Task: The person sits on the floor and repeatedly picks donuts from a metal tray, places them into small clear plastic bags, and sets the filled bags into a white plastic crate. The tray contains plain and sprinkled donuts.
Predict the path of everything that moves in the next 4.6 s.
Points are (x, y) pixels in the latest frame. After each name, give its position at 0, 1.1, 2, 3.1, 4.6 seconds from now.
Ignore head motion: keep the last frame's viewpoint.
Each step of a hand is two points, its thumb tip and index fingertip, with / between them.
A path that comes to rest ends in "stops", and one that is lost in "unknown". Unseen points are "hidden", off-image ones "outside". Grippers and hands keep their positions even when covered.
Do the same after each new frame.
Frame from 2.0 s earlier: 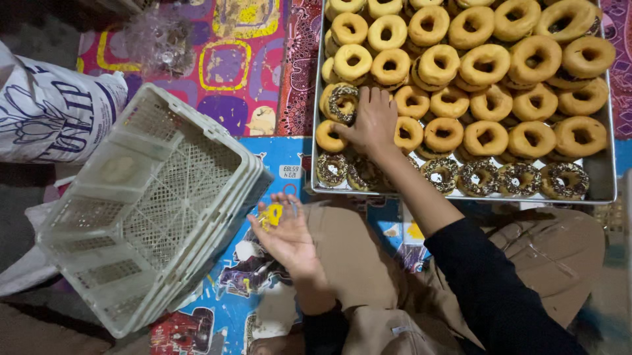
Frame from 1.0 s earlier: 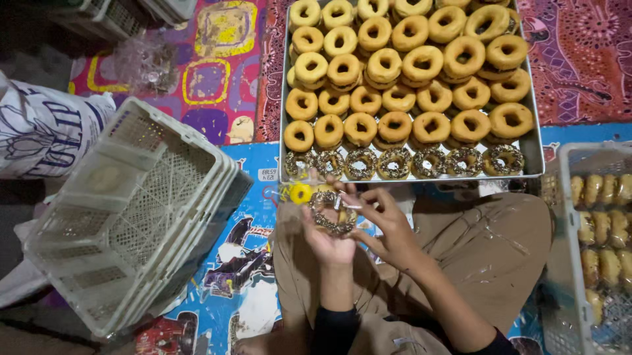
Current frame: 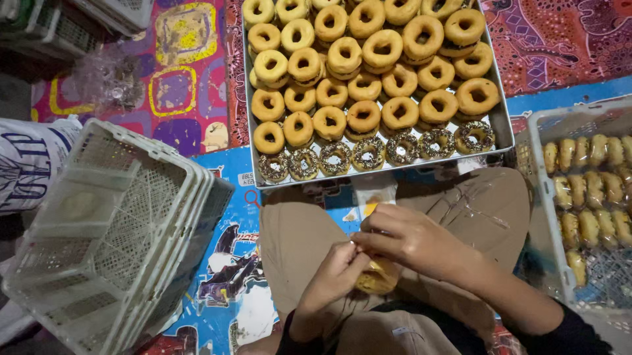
sprinkled chocolate donut: (376, 275) hidden (343, 259) (308, 240) hidden
clear bag with yellow logo: (375, 270) (357, 257) (343, 263) (309, 240) hidden
left hand: (370, 255)/(371, 258) (356, 269)/(352, 262) (315, 232)/(324, 236) (295, 251)/(297, 259) (289, 189)/(296, 185)
right hand: (380, 257)/(361, 238) (366, 265)/(361, 248) (333, 263)/(328, 218) (339, 234)/(337, 239) (466, 115)/(485, 81)

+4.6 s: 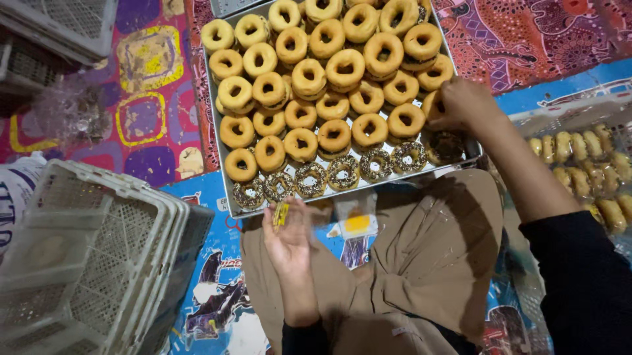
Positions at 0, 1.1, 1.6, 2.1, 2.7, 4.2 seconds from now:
sprinkled chocolate donut: (437, 106) hidden (368, 290) (293, 243) (313, 264) (318, 212)
clear bag with yellow logo: (284, 215) (329, 245) (364, 281) (296, 245) (316, 268) (318, 212)
left hand: (264, 211)/(271, 207) (310, 231)/(294, 217) (356, 277)/(355, 274) (283, 274)/(270, 247) (287, 247)/(290, 247) (318, 244)/(324, 228)
right hand: (432, 124)/(447, 90) (341, 262)/(336, 251) (374, 292)/(345, 265) (368, 264)/(346, 223) (320, 231)/(320, 234) (352, 299)/(338, 257)

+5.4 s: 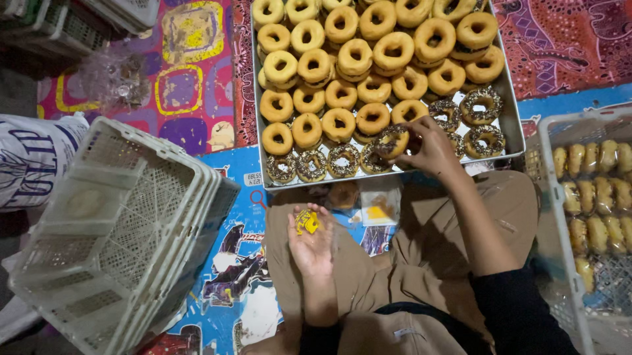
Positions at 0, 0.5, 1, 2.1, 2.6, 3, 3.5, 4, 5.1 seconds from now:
sprinkled chocolate donut: (391, 144) (374, 158) (370, 159) (351, 156) (348, 159) (340, 233) (321, 205) (380, 273) (366, 245)
clear bag with yellow logo: (309, 223) (305, 224) (302, 227) (299, 227) (297, 227) (323, 222) (317, 205) (379, 270) (366, 243)
left hand: (290, 216)/(297, 209) (285, 220)/(293, 212) (282, 224)/(290, 213) (279, 222)/(287, 209) (276, 223)/(285, 209) (296, 217)/(302, 193) (320, 211)/(331, 177) (385, 265)/(389, 249) (348, 236)/(357, 211)
right hand: (396, 162)/(407, 124) (395, 177)/(390, 137) (367, 185)/(389, 145) (353, 171)/(356, 135) (344, 175)/(358, 143) (345, 249)/(348, 215) (354, 227)/(367, 216) (383, 253)/(372, 233) (397, 261)/(388, 244)

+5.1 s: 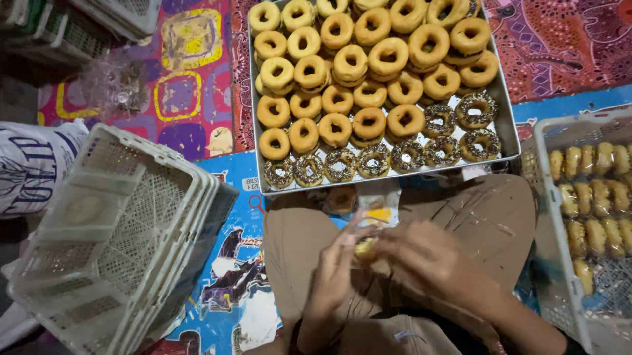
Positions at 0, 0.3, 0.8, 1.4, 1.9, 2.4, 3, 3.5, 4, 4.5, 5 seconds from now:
sprinkled chocolate donut: (366, 247) (347, 249) (319, 253) (351, 266) (318, 228) (349, 202) (424, 229) (597, 262) hidden hidden hidden
clear bag with yellow logo: (366, 245) (369, 251) (319, 252) (351, 269) (319, 232) (349, 205) (423, 228) (597, 262) hidden hidden hidden
clear bag with yellow logo: hidden hidden hidden hidden hidden hidden hidden hidden hidden (376, 219) (422, 235)
left hand: (349, 237)/(358, 213) (370, 259)/(382, 250) (305, 244)/(310, 224) (325, 242)/(338, 249) (299, 244)/(296, 243) (340, 205)/(331, 205) (404, 234)/(398, 216) (388, 216)/(397, 210) (365, 227)/(360, 216) (374, 223)/(359, 212) (400, 262)/(397, 228)
right hand: (398, 263)/(389, 245) (381, 265)/(366, 238) (466, 217)/(464, 189) (345, 257)/(347, 216) (338, 240)/(338, 240) (357, 205)/(369, 203) (419, 246)/(430, 211) (578, 263)/outside (544, 201)/(554, 204) (367, 206)/(371, 202) (396, 257)/(398, 240)

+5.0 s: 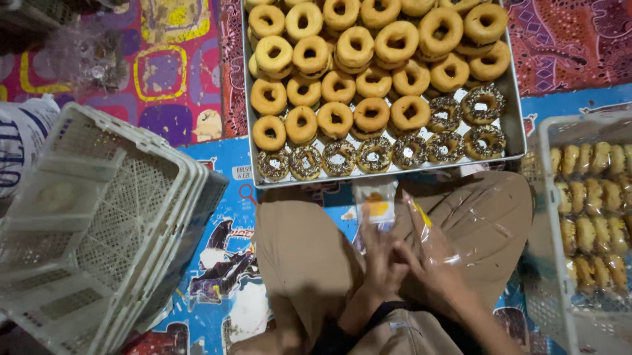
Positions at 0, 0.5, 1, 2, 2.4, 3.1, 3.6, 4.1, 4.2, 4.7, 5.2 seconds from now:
sprinkled chocolate donut: (410, 112) (405, 105) (375, 223) (373, 277) (363, 270) (348, 261) (317, 211) (333, 193) (332, 191) (335, 192) (341, 193)
clear bag with yellow logo: (427, 227) (302, 203) (321, 196) (371, 271) (362, 266) (347, 258) (317, 211) (333, 194) (332, 191) (335, 192) (341, 193)
clear bag with yellow logo: hidden hidden hidden hidden hidden hidden hidden hidden hidden (370, 203) (393, 203)
left hand: (408, 260)/(405, 224) (280, 200)/(290, 192) (307, 191)/(316, 182) (363, 254)/(371, 245) (354, 264)/(352, 264) (313, 240)/(321, 230) (298, 219)/(293, 213) (327, 196)/(318, 198) (334, 194)/(327, 192) (339, 192)/(330, 175) (420, 239)/(425, 216)
right hand: (400, 249)/(401, 231) (389, 120)/(424, 107) (377, 244)/(384, 198) (367, 259)/(363, 243) (381, 269)/(366, 248) (340, 260)/(339, 207) (338, 209)/(336, 210) (368, 190)/(369, 176) (368, 190)/(368, 181) (362, 187)/(360, 167) (405, 230)/(396, 208)

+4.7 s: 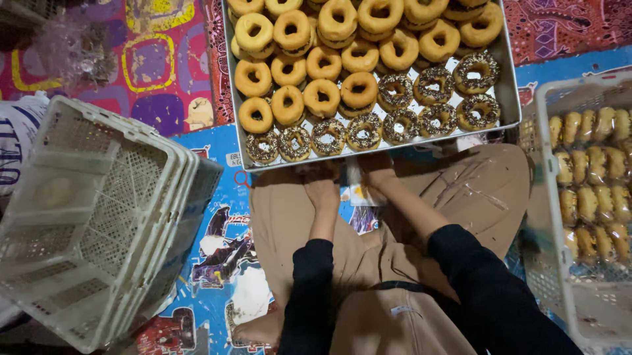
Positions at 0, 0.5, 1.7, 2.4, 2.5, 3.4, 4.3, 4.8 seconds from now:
sprinkled chocolate donut: (358, 90) (358, 90) (339, 195) (368, 258) (380, 275) (314, 203) (332, 252) (307, 221)
clear bag with yellow logo: (367, 189) (387, 188) (325, 182) (364, 249) (377, 267) (315, 202) (335, 248) (308, 222)
left hand: (336, 179)/(326, 162) (414, 223)/(419, 200) (300, 181)/(308, 156) (354, 223)/(358, 211) (366, 238)/(371, 234) (297, 221)/(291, 196) (304, 216)/(309, 221) (292, 230)/(294, 235)
right hand: (359, 173)/(357, 153) (400, 215)/(390, 193) (354, 209)/(362, 184) (356, 233)/(349, 215) (360, 233)/(360, 217) (408, 203)/(407, 163) (338, 212)/(335, 213) (324, 224)/(325, 231)

